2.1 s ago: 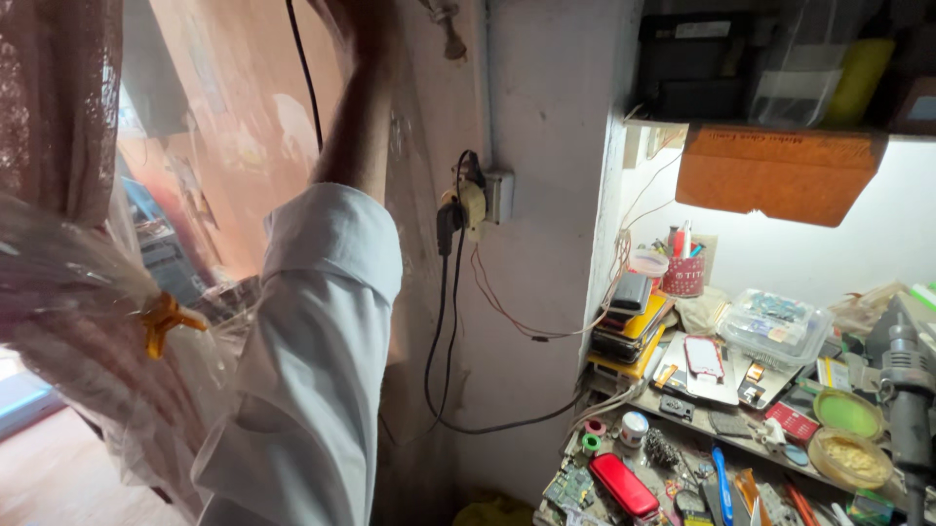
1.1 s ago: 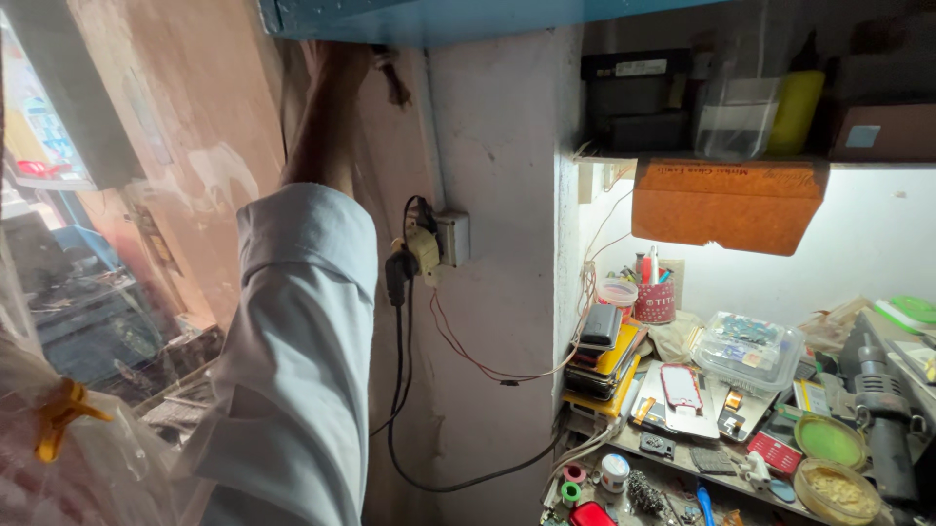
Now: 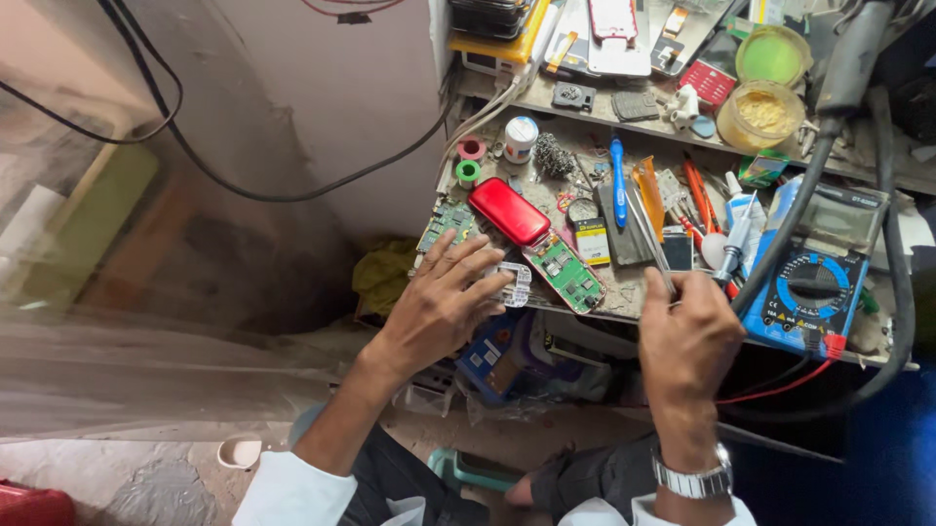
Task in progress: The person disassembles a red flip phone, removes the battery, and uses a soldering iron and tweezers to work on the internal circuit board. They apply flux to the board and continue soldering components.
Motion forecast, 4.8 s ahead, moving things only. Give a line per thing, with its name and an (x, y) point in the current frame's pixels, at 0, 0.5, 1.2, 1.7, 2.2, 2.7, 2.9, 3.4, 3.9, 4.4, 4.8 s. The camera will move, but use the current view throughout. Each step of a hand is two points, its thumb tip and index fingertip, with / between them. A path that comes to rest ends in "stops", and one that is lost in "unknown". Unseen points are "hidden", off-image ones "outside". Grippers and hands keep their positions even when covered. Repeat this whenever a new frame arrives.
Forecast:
metal tweezers: (652, 243) (687, 301) (576, 273) (560, 275) (580, 271) (668, 292) (688, 303) (694, 345) (798, 367) (812, 373) (760, 353)
left hand: (499, 308)/(505, 277) (507, 308)/(515, 284) (497, 297)/(511, 277) (494, 297)/(510, 276) (497, 297)/(510, 277) (505, 303)/(510, 269) (516, 307)/(515, 271) (608, 315)/(609, 301) (642, 309)/(640, 303) (669, 294)/(664, 284) (538, 273)/(534, 258)
right hand: (649, 272)/(672, 285) (744, 290)/(724, 282) (583, 274)/(597, 262) (569, 277)/(573, 265) (580, 268)/(592, 259) (676, 302)/(697, 291) (698, 316)/(720, 305) (694, 358)/(726, 348) (801, 378)/(831, 382) (814, 386)/(845, 390) (769, 359)/(790, 352)

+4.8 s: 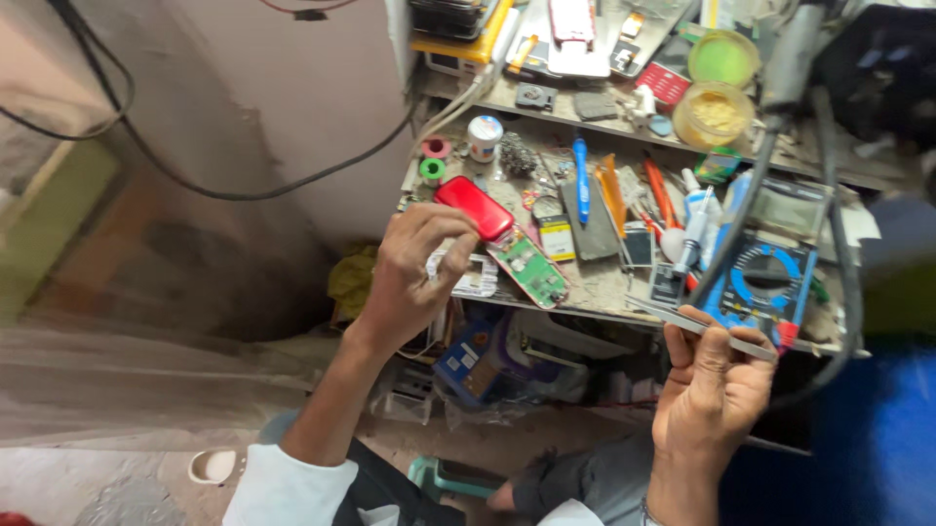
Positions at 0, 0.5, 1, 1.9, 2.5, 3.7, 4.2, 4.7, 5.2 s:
metal tweezers: (702, 329) (576, 263) (553, 269) (546, 265) (544, 273) (624, 274) (620, 232) (694, 268) (734, 289)
white plastic phone frame: (468, 273) (470, 263) (469, 257) (472, 256) (468, 256) (465, 261) (479, 273) (494, 285) (494, 285)
yellow-labelled phone battery: (556, 237) (556, 237) (556, 237) (556, 237) (556, 237) (556, 237) (556, 237) (571, 229) (600, 254)
left hand: (480, 252)/(475, 237) (477, 278)/(473, 251) (473, 272)/(478, 246) (474, 268)/(467, 248) (475, 269)/(462, 239) (474, 280)/(464, 232) (556, 249)/(546, 205) (575, 260)/(565, 221) (593, 208)/(589, 190)
right hand: (711, 335)/(732, 327) (575, 268)/(600, 259) (554, 278)/(583, 264) (548, 273)/(575, 260) (535, 278)/(562, 269) (627, 284)/(656, 279) (615, 239)/(641, 235) (691, 277)/(721, 276) (721, 296)/(754, 298)

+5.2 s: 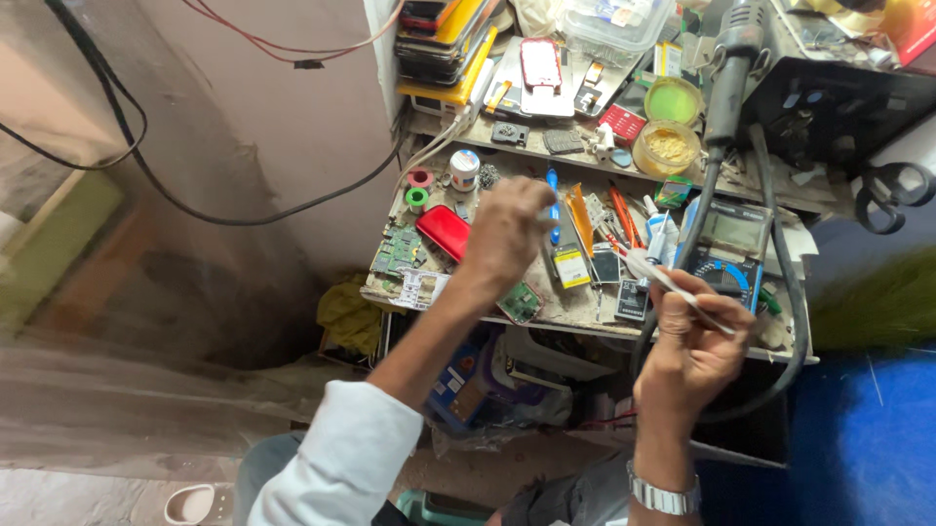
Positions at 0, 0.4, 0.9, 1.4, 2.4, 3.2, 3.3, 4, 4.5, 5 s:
metal tweezers: (680, 292) (573, 262) (566, 263) (570, 263) (593, 275) (587, 278) (583, 278) (616, 292) (600, 292) (546, 273)
left hand: (556, 225)/(552, 209) (519, 244)/(531, 199) (516, 240)/(529, 185) (522, 242)/(530, 185) (519, 263)/(519, 175) (511, 265)/(518, 178) (511, 266)/(520, 177) (516, 257)/(532, 186) (508, 252)/(512, 229) (521, 266)/(535, 196)
right hand: (669, 299)/(699, 300) (568, 271)/(586, 267) (559, 267)/(574, 266) (563, 266)/(578, 264) (600, 278)/(620, 279) (595, 292)/(621, 287) (591, 292)/(618, 287) (622, 300)/(644, 296) (591, 297)/(615, 290) (556, 285)/(559, 274)

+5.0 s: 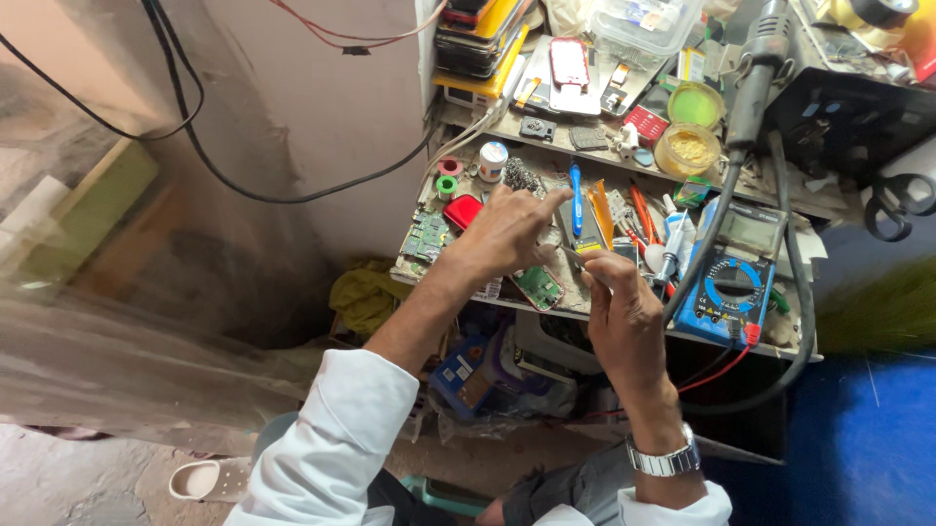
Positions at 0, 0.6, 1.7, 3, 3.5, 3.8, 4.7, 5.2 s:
metal tweezers: (584, 260) (643, 275) (615, 276) (573, 284) (531, 282) (520, 277) stops
white plastic phone frame: (490, 286) (490, 286) (471, 274) stops
left hand: (551, 256)/(569, 190) (550, 248)/(565, 182) (490, 286)/(480, 220) (494, 282)/(482, 240) (488, 277)/(473, 240) stops
right hand: (591, 273)/(598, 261) (641, 280)/(671, 271) (622, 280)/(630, 273) (560, 290)/(586, 281) (520, 284)/(539, 277) (509, 280)/(525, 272) (506, 284)/(517, 273) (508, 277)/(518, 267)

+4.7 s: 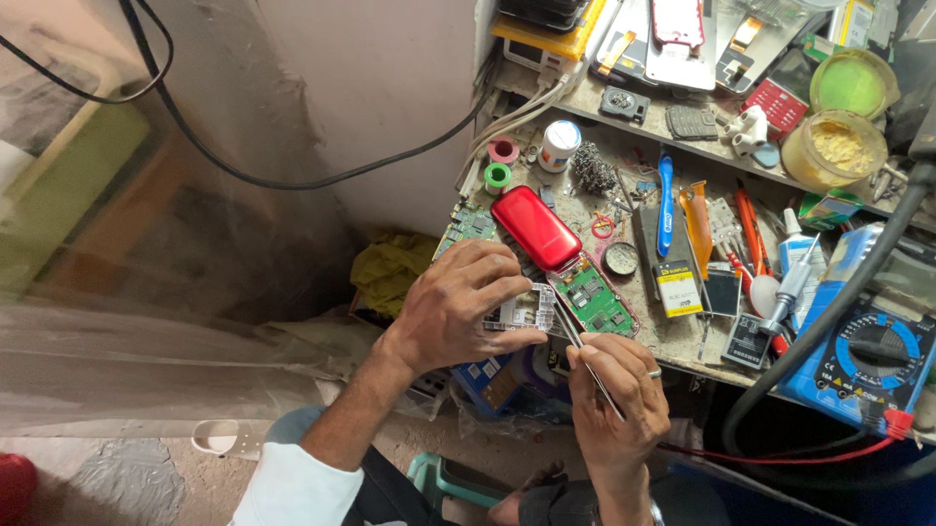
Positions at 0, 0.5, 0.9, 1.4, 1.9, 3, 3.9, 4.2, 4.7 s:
metal tweezers: (586, 358) (587, 349) (591, 352) (589, 353) (596, 346) (615, 339) (618, 340) (713, 373) (733, 314)
white plastic phone frame: (522, 308) (521, 306) (522, 305) (522, 306) (521, 306) (522, 309) (523, 313) (527, 317) (522, 340)
left hand: (543, 338)/(525, 287) (543, 337)/(525, 286) (544, 336)/(526, 285) (544, 336)/(525, 285) (544, 336)/(525, 285) (541, 338)/(545, 286) (540, 338)/(543, 290) (534, 345)/(542, 300) (536, 359)/(540, 321)
right hand: (566, 351)/(586, 347) (570, 342)/(588, 340) (574, 344)/(594, 343) (572, 343)/(588, 339) (578, 335)/(596, 332) (597, 331)/(607, 320) (601, 331)/(607, 322) (679, 352)/(682, 338) (700, 317)/(729, 313)

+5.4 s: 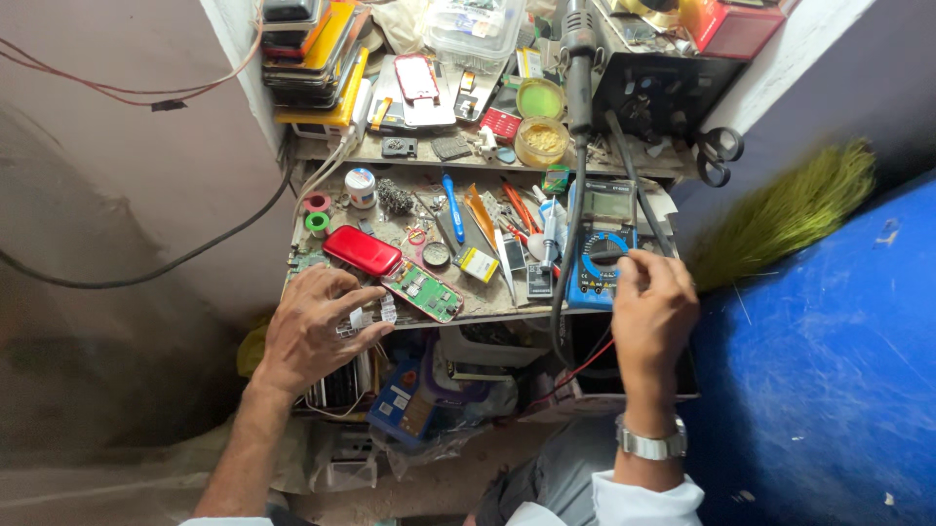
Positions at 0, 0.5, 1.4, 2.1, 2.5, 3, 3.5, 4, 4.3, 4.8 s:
blue glue tube: (553, 219) (540, 243) (566, 159) (517, 334) (454, 468) (440, 412) (481, 387) (501, 336) (469, 294) (445, 277)
left hand: (387, 327)/(380, 294) (390, 326)/(383, 292) (398, 322)/(380, 281) (404, 352)/(387, 314) (407, 431)/(430, 416) (392, 391)/(404, 385) (327, 322)/(330, 307) (387, 331)/(361, 300) stops
right hand: (623, 259)/(631, 256) (547, 198)/(552, 196) (555, 134)/(572, 110) (518, 308)/(498, 288) (452, 425)/(427, 426) (446, 440)/(445, 422) (471, 403)/(468, 387) (488, 345)/(493, 332) (456, 299)/(461, 290) (425, 281)/(438, 279)

